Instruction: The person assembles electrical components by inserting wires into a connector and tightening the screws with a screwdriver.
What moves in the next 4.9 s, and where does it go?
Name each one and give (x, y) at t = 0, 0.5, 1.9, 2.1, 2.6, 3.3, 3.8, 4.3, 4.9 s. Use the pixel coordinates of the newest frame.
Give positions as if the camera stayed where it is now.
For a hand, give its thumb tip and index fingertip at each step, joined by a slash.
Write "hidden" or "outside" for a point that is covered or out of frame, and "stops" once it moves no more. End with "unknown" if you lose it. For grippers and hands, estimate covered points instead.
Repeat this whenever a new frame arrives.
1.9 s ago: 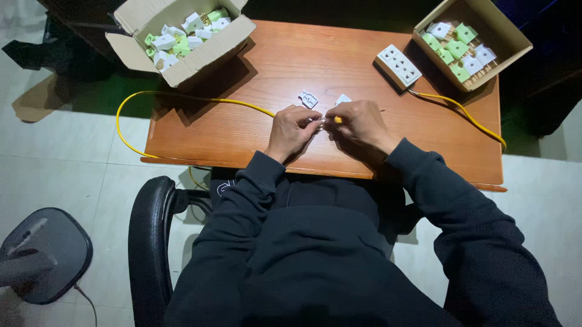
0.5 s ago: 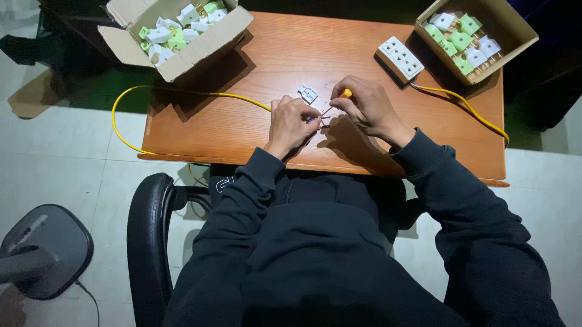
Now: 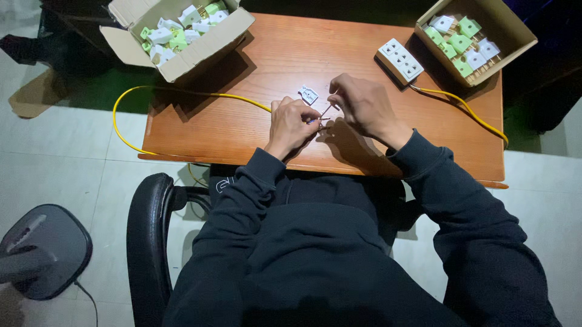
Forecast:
yellow and red screwdriver: (333, 103) (329, 104) (325, 109) stops
right hand: (329, 96)/(334, 92) (325, 105)/(335, 94) (320, 105)/(336, 92) (323, 102)/(338, 98) (324, 102)/(337, 94) (326, 101)/(334, 96) (324, 104)/(332, 99) (324, 108)/(331, 102) (318, 103)/(332, 96)

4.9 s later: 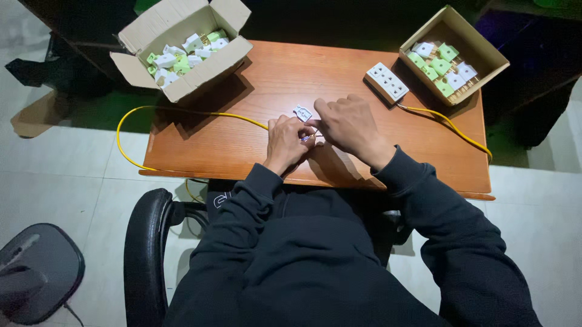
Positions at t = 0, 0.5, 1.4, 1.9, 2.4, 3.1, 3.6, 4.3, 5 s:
yellow and red screwdriver: (317, 130) (319, 130) hidden hidden hidden hidden (325, 110) (348, 104) (336, 101)
left hand: (317, 140)/(312, 137) (316, 139)/(312, 137) (316, 139)/(310, 138) (317, 137)/(309, 137) (316, 137)/(309, 138) (316, 141)/(311, 137) (320, 140)/(312, 136) (309, 150)/(309, 142) (309, 145)/(308, 141)
right hand: (313, 120)/(325, 115) (317, 126)/(322, 117) (319, 125)/(321, 117) (321, 121)/(323, 114) (320, 125)/(323, 118) (313, 131)/(318, 124) (321, 112)/(330, 102) (357, 117)/(359, 110) (319, 138)/(330, 140)

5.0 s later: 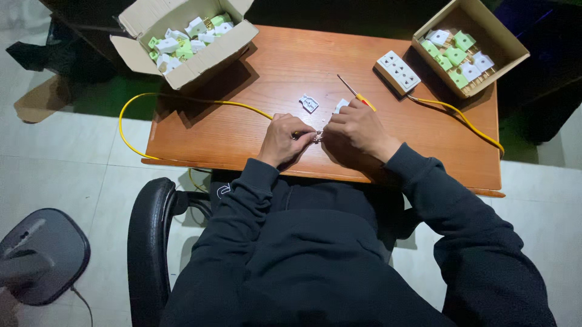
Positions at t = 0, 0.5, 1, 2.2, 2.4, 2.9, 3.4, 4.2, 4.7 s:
white plug casing half: (341, 106) (341, 106) hidden (335, 106) (342, 109) (325, 130) (322, 132) stops
left hand: (315, 135)/(315, 132) (314, 134)/(313, 129) (309, 130)/(307, 120) (297, 112)/(295, 105) (297, 112)/(295, 105) (300, 116)/(298, 111) (311, 132)/(312, 127) (321, 134)/(321, 131) (321, 140)/(319, 138)
right hand: (326, 129)/(337, 131) (328, 126)/(339, 129) (328, 120)/(331, 119) (341, 109)/(337, 104) (348, 111)/(337, 111) (341, 132)/(334, 131) (335, 136)/(335, 136) (338, 131)/(334, 130) (333, 132)/(336, 133)

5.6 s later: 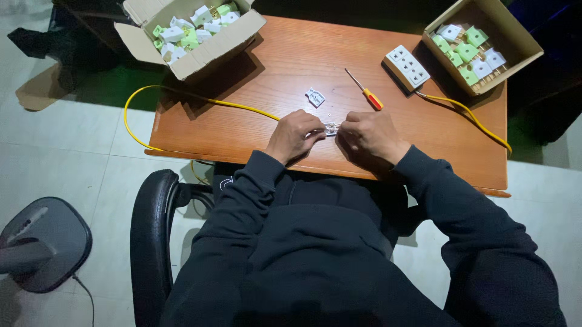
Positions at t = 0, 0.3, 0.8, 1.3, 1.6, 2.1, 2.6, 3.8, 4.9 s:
white plug casing half: (330, 131) (329, 130) (328, 126) (328, 121) (329, 121) (327, 123) (327, 118) (325, 122) (327, 124)
white plug casing half: (315, 97) (315, 97) (315, 97) (315, 97) (315, 97) (317, 93) (331, 105) (325, 117) (328, 119)
left hand: (326, 134)/(323, 132) (326, 133)/(326, 127) (327, 129)/(327, 122) (322, 129)/(327, 108) (321, 129)/(327, 106) (321, 129)/(321, 115) (318, 125)/(315, 112) (319, 125)/(319, 109) (324, 129)/(324, 116)
right hand: (346, 134)/(351, 135) (344, 131)/(350, 134) (338, 126)/(338, 126) (341, 121)/(337, 114) (343, 99)/(341, 92) (324, 95)/(325, 89) (338, 109)/(339, 103) (336, 123)/(329, 114) (331, 129)/(332, 116)

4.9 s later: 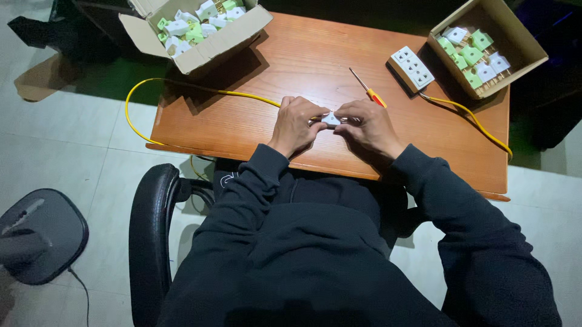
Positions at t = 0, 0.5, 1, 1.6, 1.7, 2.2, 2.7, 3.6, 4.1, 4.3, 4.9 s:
yellow cable with metal prongs: (237, 94) (240, 94) (244, 94) (246, 96) (246, 94) (250, 90) (248, 88) (250, 91) stops
white plug casing half: (330, 123) (332, 127) (332, 126) (334, 112) (335, 114) (331, 113) (328, 111) (329, 115) (336, 110) (334, 110) (329, 108)
white plug casing half: (331, 118) (332, 123) (333, 122) (334, 108) (334, 110) (331, 110) (327, 108) (330, 111) (334, 107) (333, 107) (328, 105)
left hand: (327, 127)/(327, 115) (330, 128)/(324, 124) (333, 129)/(331, 118) (337, 120)/(335, 100) (337, 119)/(336, 97) (334, 119)/(336, 106) (330, 115)/(330, 107) (331, 118)/(331, 112) (332, 113)/(338, 102) (337, 121)/(339, 99) (329, 113)/(331, 107)
right hand: (334, 128)/(335, 115) (337, 128)/(336, 124) (336, 132)/(336, 122) (335, 118)/(334, 110) (339, 115)/(338, 95) (344, 110)/(340, 113) (339, 109)/(337, 106) (333, 119)/(334, 107) (339, 109)/(339, 97) (338, 107)/(342, 96) (330, 112)/(333, 99)

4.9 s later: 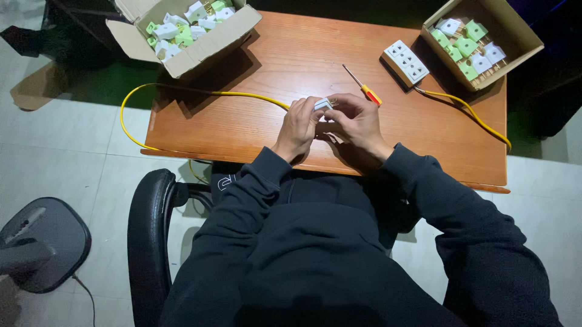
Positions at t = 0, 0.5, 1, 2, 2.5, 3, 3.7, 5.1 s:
white plug casing half: (322, 103) (323, 102) (321, 104) (325, 108) (324, 111) (323, 107) (321, 109) (318, 114)
left hand: (323, 111)/(325, 104) (325, 113)/(325, 105) (316, 107)/(329, 104) (324, 114)/(329, 111) (324, 118)/(316, 120) (324, 115)/(320, 113) (325, 114)/(325, 108) (324, 121)/(317, 119)
right hand: (325, 110)/(327, 96) (327, 108)/(325, 96) (327, 111)/(326, 98) (325, 113)/(331, 108) (322, 113)/(327, 108) (334, 106)/(330, 101) (335, 106)/(333, 103) (325, 113)/(324, 110)

